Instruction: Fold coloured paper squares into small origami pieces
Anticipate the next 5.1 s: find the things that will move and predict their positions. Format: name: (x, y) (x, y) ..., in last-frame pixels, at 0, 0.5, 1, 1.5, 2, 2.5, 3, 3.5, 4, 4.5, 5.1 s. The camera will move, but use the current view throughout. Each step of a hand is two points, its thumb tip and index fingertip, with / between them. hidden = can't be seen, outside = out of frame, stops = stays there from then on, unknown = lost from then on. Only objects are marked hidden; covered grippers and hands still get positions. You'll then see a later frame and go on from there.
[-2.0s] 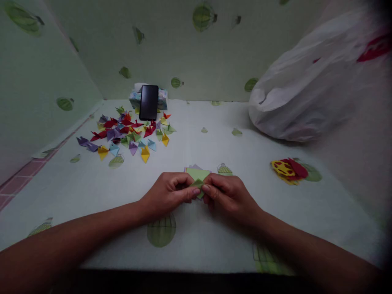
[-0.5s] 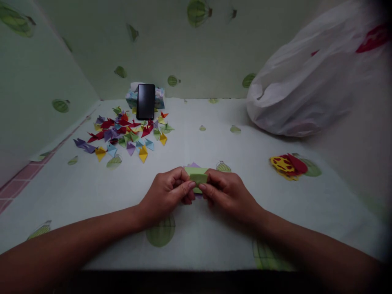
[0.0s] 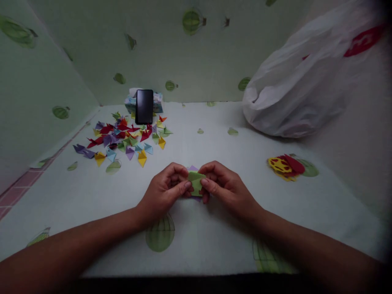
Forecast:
left hand: (193, 183)/(187, 178) (194, 186)/(191, 175) (190, 181)/(190, 176) (195, 187)/(191, 182) (194, 184)/(192, 185) (193, 186)/(195, 182) (194, 186)/(196, 185) (192, 183)/(191, 184) (191, 183)/(190, 178) (191, 183)/(191, 179) (191, 185)/(194, 182)
right hand: (200, 180)/(200, 178) (200, 179)/(203, 178) (198, 182)/(198, 176) (196, 185)/(199, 184) (199, 182)/(202, 189) (199, 185)/(197, 185) (202, 181)/(205, 188) (201, 180)/(203, 185) (200, 180)/(199, 182) (199, 182)/(197, 184) (198, 182)/(199, 186)

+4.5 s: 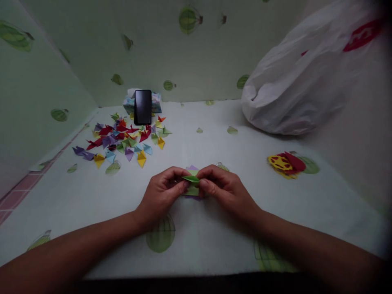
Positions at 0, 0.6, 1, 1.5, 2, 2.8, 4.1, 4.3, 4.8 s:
folded green origami paper: (192, 180) (193, 184) (194, 185) (194, 188) (195, 189) (191, 181) (191, 179) (191, 182) (196, 181)
left hand: (191, 183)/(191, 179) (190, 185)/(193, 182) (189, 183)/(197, 186) (195, 184)/(195, 185) (197, 187)/(193, 188) (191, 179)/(188, 180) (189, 178)/(193, 177) (190, 180)/(192, 178) (188, 181)/(195, 170)
right hand: (198, 182)/(197, 184) (197, 182)/(199, 186) (199, 182)/(201, 188) (201, 180)/(200, 185) (201, 182)/(201, 187) (201, 183)/(198, 179) (197, 184)/(194, 185) (198, 181)/(195, 186) (200, 179)/(206, 184)

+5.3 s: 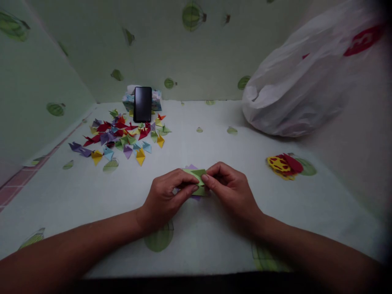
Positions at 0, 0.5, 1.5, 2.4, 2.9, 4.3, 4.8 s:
left hand: (197, 186)/(200, 185) (193, 181)/(194, 183) (195, 183)/(190, 185) (190, 181)/(185, 184) (191, 181)/(186, 183) (196, 182)/(185, 182) (194, 181)/(186, 173)
right hand: (202, 176)/(208, 182) (201, 177)/(206, 183) (198, 181)/(203, 187) (192, 187)/(199, 183) (194, 185)/(199, 184) (194, 185)/(203, 180) (196, 185)/(202, 179)

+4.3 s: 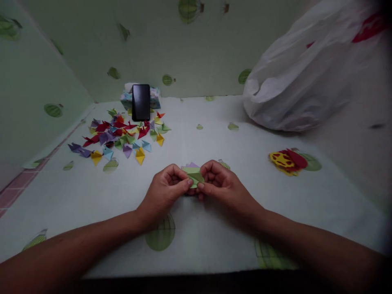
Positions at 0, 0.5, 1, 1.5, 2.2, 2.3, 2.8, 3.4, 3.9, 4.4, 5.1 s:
folded green origami paper: (195, 180) (195, 178) (196, 179) (196, 176) (195, 179) (195, 179) (196, 180) (195, 183) (196, 186) stops
left hand: (196, 180)/(185, 181) (194, 180)/(186, 172) (194, 181)/(186, 173) (194, 180)/(189, 175) (195, 180)/(188, 182) (196, 180)/(187, 182) (198, 184)/(187, 181) (197, 184)/(193, 176) (199, 186)/(190, 185) (199, 185)/(191, 185) (195, 183)/(196, 185)
right hand: (194, 184)/(203, 179) (196, 183)/(202, 178) (195, 185)/(199, 179) (195, 182)/(200, 176) (194, 185)/(199, 180) (194, 185)/(198, 180) (193, 186)/(200, 181) (198, 185)/(201, 181) (197, 183)/(199, 183) (197, 184)/(198, 183) (200, 184)/(193, 187)

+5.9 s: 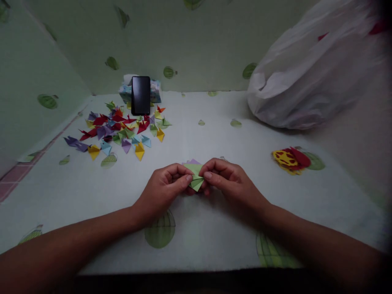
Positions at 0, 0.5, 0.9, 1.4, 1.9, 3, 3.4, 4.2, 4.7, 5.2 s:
left hand: (198, 178)/(196, 180) (196, 178)/(195, 180) (199, 181)/(196, 178) (200, 186)/(197, 179) (199, 182)/(195, 180) (196, 176)/(192, 176) (199, 180)/(195, 179) (202, 183)/(195, 181) stops
right hand: (202, 174)/(203, 179) (198, 181)/(201, 182) (199, 178)/(201, 180) (200, 177)/(205, 184) (199, 178)/(203, 184) (200, 178)/(200, 180) (199, 182)/(199, 179) (197, 183)/(203, 181) (199, 184)/(205, 181) (198, 181)/(201, 183)

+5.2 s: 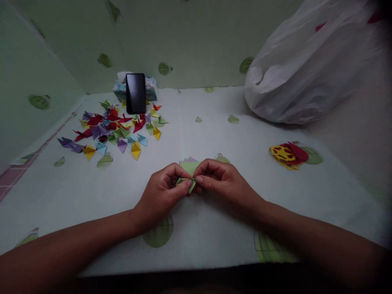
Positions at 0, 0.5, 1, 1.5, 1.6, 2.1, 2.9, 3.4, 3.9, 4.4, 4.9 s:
folded green origami paper: (189, 184) (190, 183) (188, 183) (191, 178) (192, 176) stops
left hand: (196, 182)/(191, 182) (195, 180)/(191, 180) (194, 186)/(191, 181) (193, 185)/(191, 171) (194, 183)/(190, 169) (195, 177)/(190, 177) (196, 177)/(190, 183) (193, 175)/(191, 180) (195, 175)/(193, 180) (198, 177)/(194, 180) (195, 178)/(188, 182)
right hand: (195, 179)/(198, 181) (196, 177)/(198, 181) (196, 182)/(199, 187) (194, 180)/(200, 187) (196, 177)/(201, 183) (196, 176)/(203, 182) (195, 177)/(203, 183) stops

